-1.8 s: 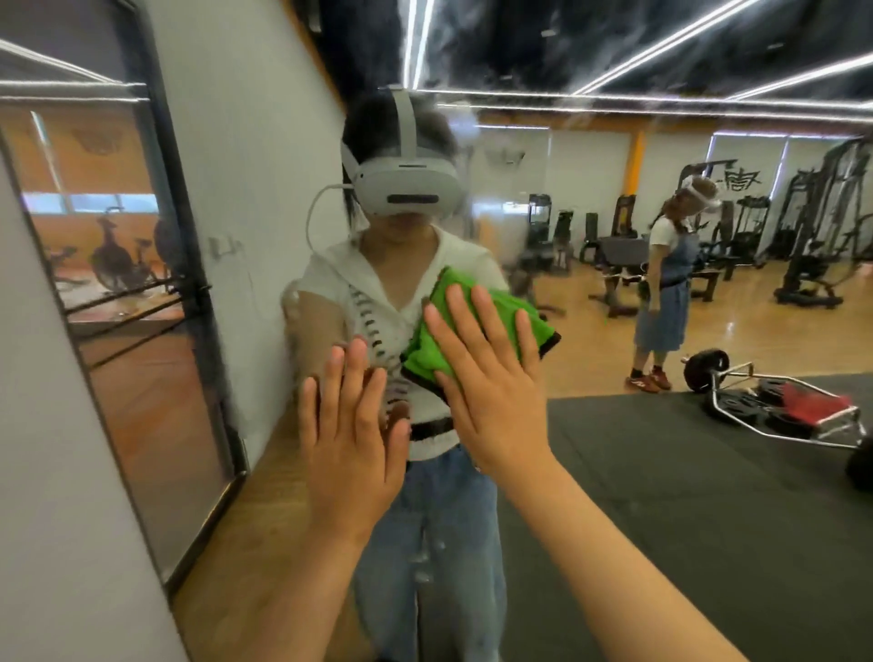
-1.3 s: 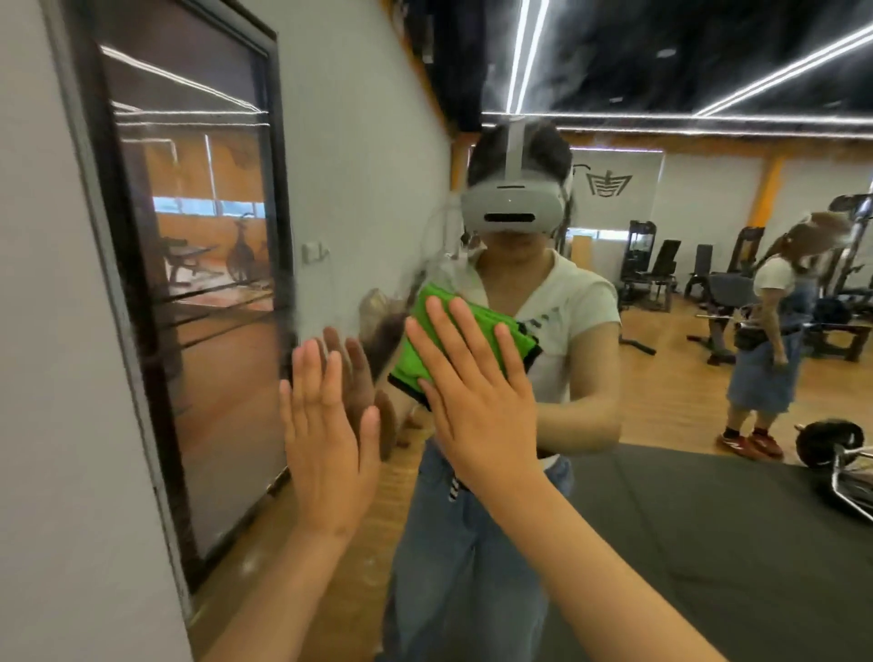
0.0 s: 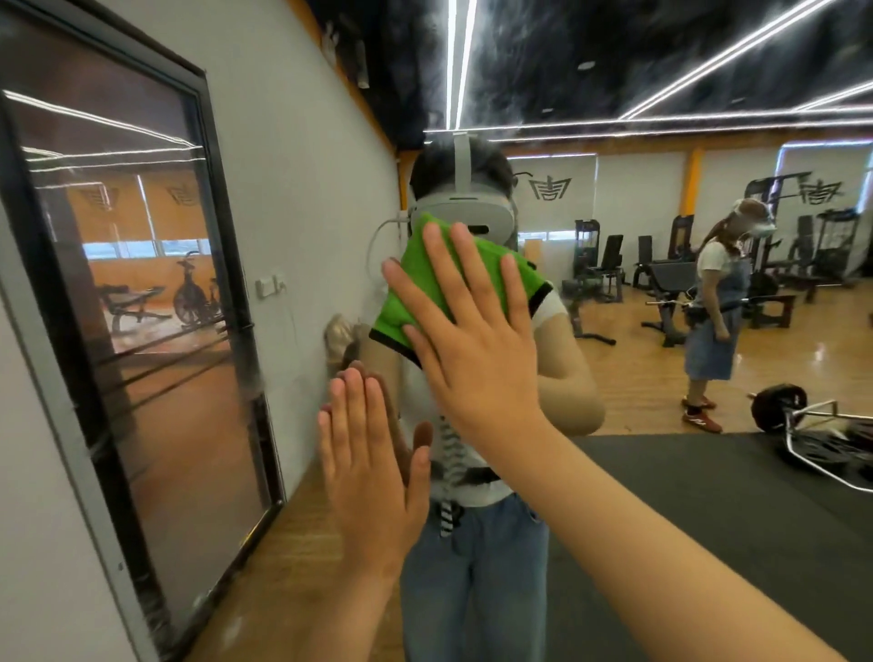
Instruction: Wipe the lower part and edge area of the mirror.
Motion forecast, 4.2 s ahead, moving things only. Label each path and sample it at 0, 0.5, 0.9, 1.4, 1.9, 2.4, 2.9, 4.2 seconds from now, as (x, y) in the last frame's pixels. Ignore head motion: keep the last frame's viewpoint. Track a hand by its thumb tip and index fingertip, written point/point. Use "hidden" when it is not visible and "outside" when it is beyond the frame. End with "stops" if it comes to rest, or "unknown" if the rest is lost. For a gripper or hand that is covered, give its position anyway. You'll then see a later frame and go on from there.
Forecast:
green cleaning cloth: (457, 289) (486, 328) (527, 330) (531, 407) (555, 412) (573, 430) (514, 433) (502, 427)
left hand: (419, 429)/(365, 369) (418, 428)/(365, 369) (417, 425)/(361, 370) (417, 426)/(360, 371) (417, 425)/(361, 372) (413, 425)/(360, 373) (411, 428)/(363, 371) (431, 433)/(394, 370)
right hand: (415, 309)/(400, 249) (452, 347)/(432, 292) (488, 348)/(472, 293) (491, 422)/(470, 373) (506, 433)/(507, 370) (529, 447)/(527, 391) (480, 449)/(468, 392) (467, 445)/(464, 388)

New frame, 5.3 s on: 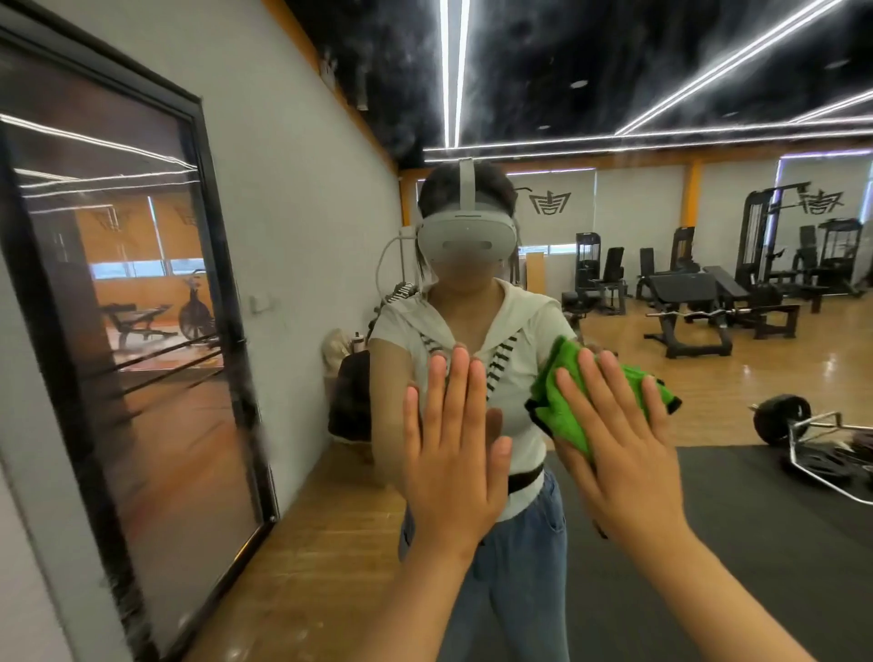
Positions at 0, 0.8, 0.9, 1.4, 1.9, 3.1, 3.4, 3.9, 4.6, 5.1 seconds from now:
green cleaning cloth: (597, 399) (546, 385) (598, 354) (607, 271) (574, 237) (697, 261) (747, 290) (740, 358) (643, 485) outside
left hand: (498, 416)/(467, 355) (492, 418)/(464, 356) (491, 417)/(465, 354) (489, 416)/(464, 355) (491, 417)/(465, 356) (491, 417)/(462, 359) (492, 417)/(462, 357) (488, 420)/(458, 359) (511, 419)/(464, 358) (759, 447)/(752, 370)
right hand: (558, 421)/(567, 357) (506, 408)/(512, 345) (567, 366)/(588, 300) (571, 261)/(605, 198) (521, 245)/(552, 171) (644, 269)/(681, 193) (698, 306)/(733, 233) (689, 384)/(712, 311) (621, 522)/(600, 453) (823, 430)/(854, 357)

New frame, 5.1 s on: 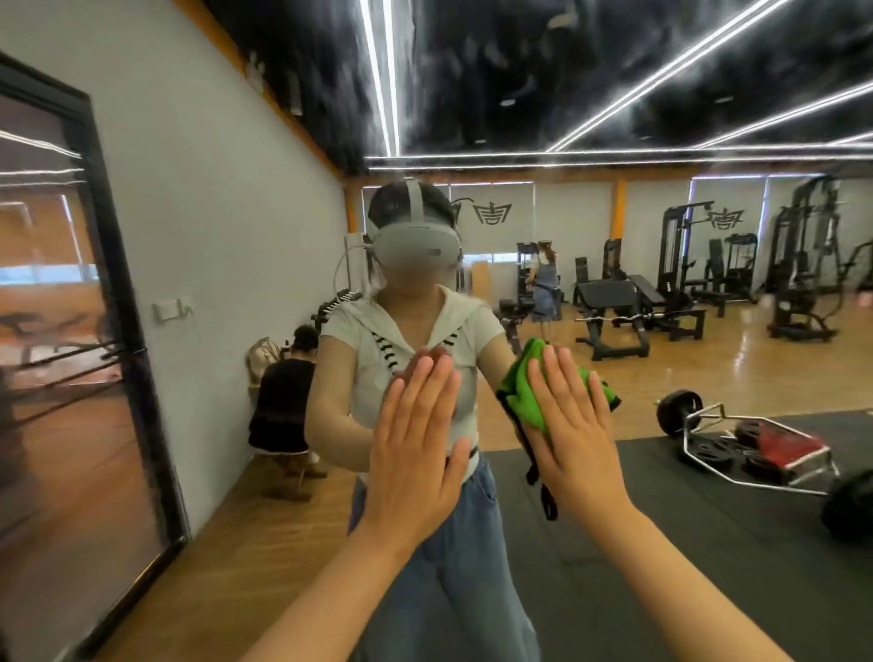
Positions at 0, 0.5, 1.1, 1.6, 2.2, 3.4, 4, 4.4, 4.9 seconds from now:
green cleaning cloth: (557, 396) (570, 409) (541, 406) (551, 404) (550, 400) (589, 257) (623, 286) (613, 293) (614, 348)
left hand: (461, 428)/(450, 362) (546, 419)/(541, 390) (562, 435)/(555, 397) (592, 423)/(570, 364) (586, 403)/(537, 358) (621, 288)/(629, 214) (659, 324)/(682, 257) (645, 329)/(663, 256) (635, 383)/(658, 316)
right hand: (526, 412)/(536, 350) (550, 437)/(545, 369) (570, 431)/(563, 378) (658, 379)/(668, 331) (661, 378)/(671, 331) (657, 380)/(671, 330) (657, 378)/(668, 330) (658, 388)/(664, 334) (694, 395)/(667, 344)

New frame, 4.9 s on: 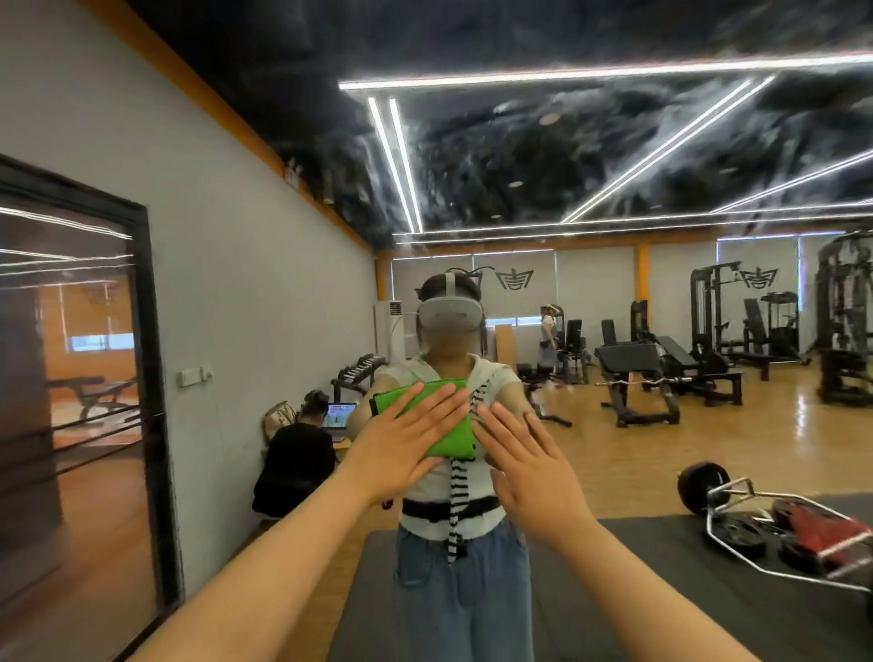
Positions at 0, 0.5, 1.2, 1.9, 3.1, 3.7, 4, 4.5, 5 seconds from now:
green cleaning cloth: (426, 422) (432, 428) (515, 417) (553, 437) (530, 406) (531, 410) (536, 428) (533, 395) (541, 396)
left hand: (444, 452)/(462, 396) (463, 462)/(467, 400) (542, 444)/(555, 387) (574, 463)/(597, 410) (562, 411)/(538, 363) (564, 413)/(541, 365) (576, 437)/(561, 419) (563, 399)/(549, 366) (569, 401)/(551, 372)
right hand: (494, 463)/(478, 419) (491, 472)/(479, 415) (634, 425)/(624, 379) (624, 428)/(622, 382) stops

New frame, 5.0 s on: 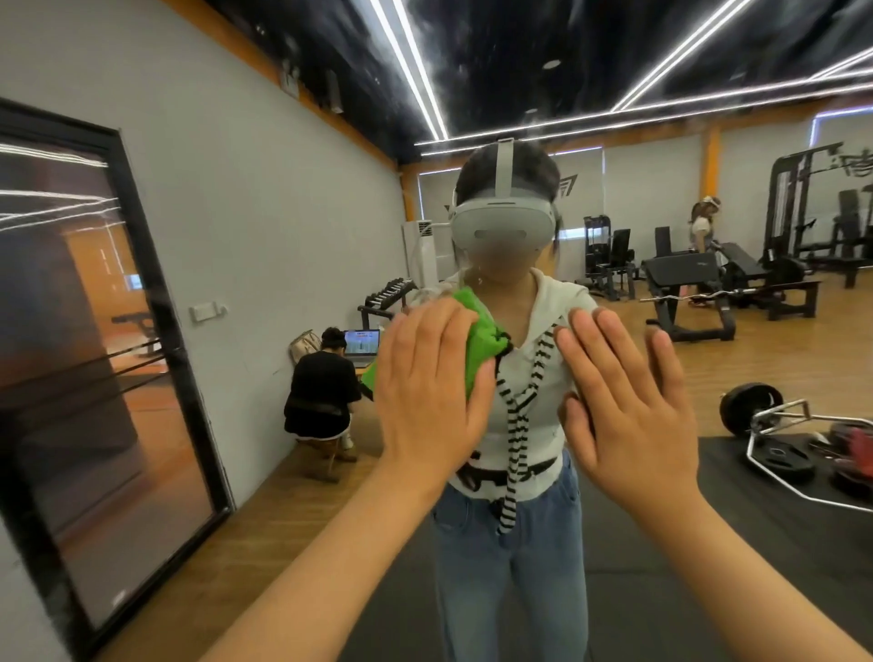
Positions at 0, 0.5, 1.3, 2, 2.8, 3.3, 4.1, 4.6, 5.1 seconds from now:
green cleaning cloth: (439, 348) (444, 419) (430, 347) (422, 360) (489, 358) (541, 259) (604, 279) (588, 378) (685, 340)
left hand: (480, 354)/(457, 311) (479, 432)/(467, 383) (452, 354)/(440, 316) (494, 378)/(476, 304) (543, 395)/(539, 309) (595, 271)/(555, 194) (671, 301)/(643, 219) (634, 406)/(624, 326) (724, 369)/(751, 281)
right hand: (574, 384)/(571, 322) (575, 384)/(572, 321) (574, 385)/(573, 321) (572, 386)/(571, 322) (674, 333)/(673, 261) (690, 330)/(688, 260) (690, 327)/(690, 259) (691, 327)/(688, 258) (851, 312)/(867, 236)

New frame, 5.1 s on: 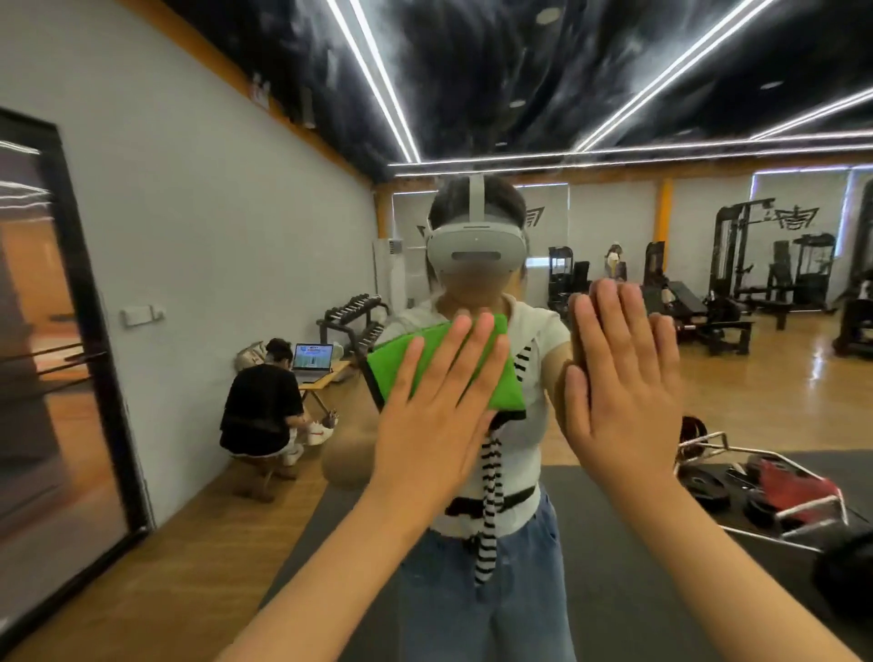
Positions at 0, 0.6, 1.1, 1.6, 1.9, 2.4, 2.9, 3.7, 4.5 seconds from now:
green cleaning cloth: (446, 371) (466, 300) (454, 256) (482, 215) (479, 228) (466, 318) (546, 358) (589, 342) (645, 258)
left hand: (486, 399)/(492, 323) (519, 318)/(496, 240) (510, 271)/(469, 196) (535, 226)/(498, 146) (525, 252)/(513, 171) (503, 349)/(507, 269) (579, 389)/(587, 308) (627, 366)/(633, 292) (678, 290)/(700, 213)
right hand: (581, 355)/(593, 290) (584, 373)/(587, 309) (583, 372)/(587, 310) (583, 371)/(588, 309) (583, 372)/(588, 310) (583, 373)/(587, 315) (694, 367)/(695, 304) (688, 370)/(689, 310) (696, 373)/(690, 313)

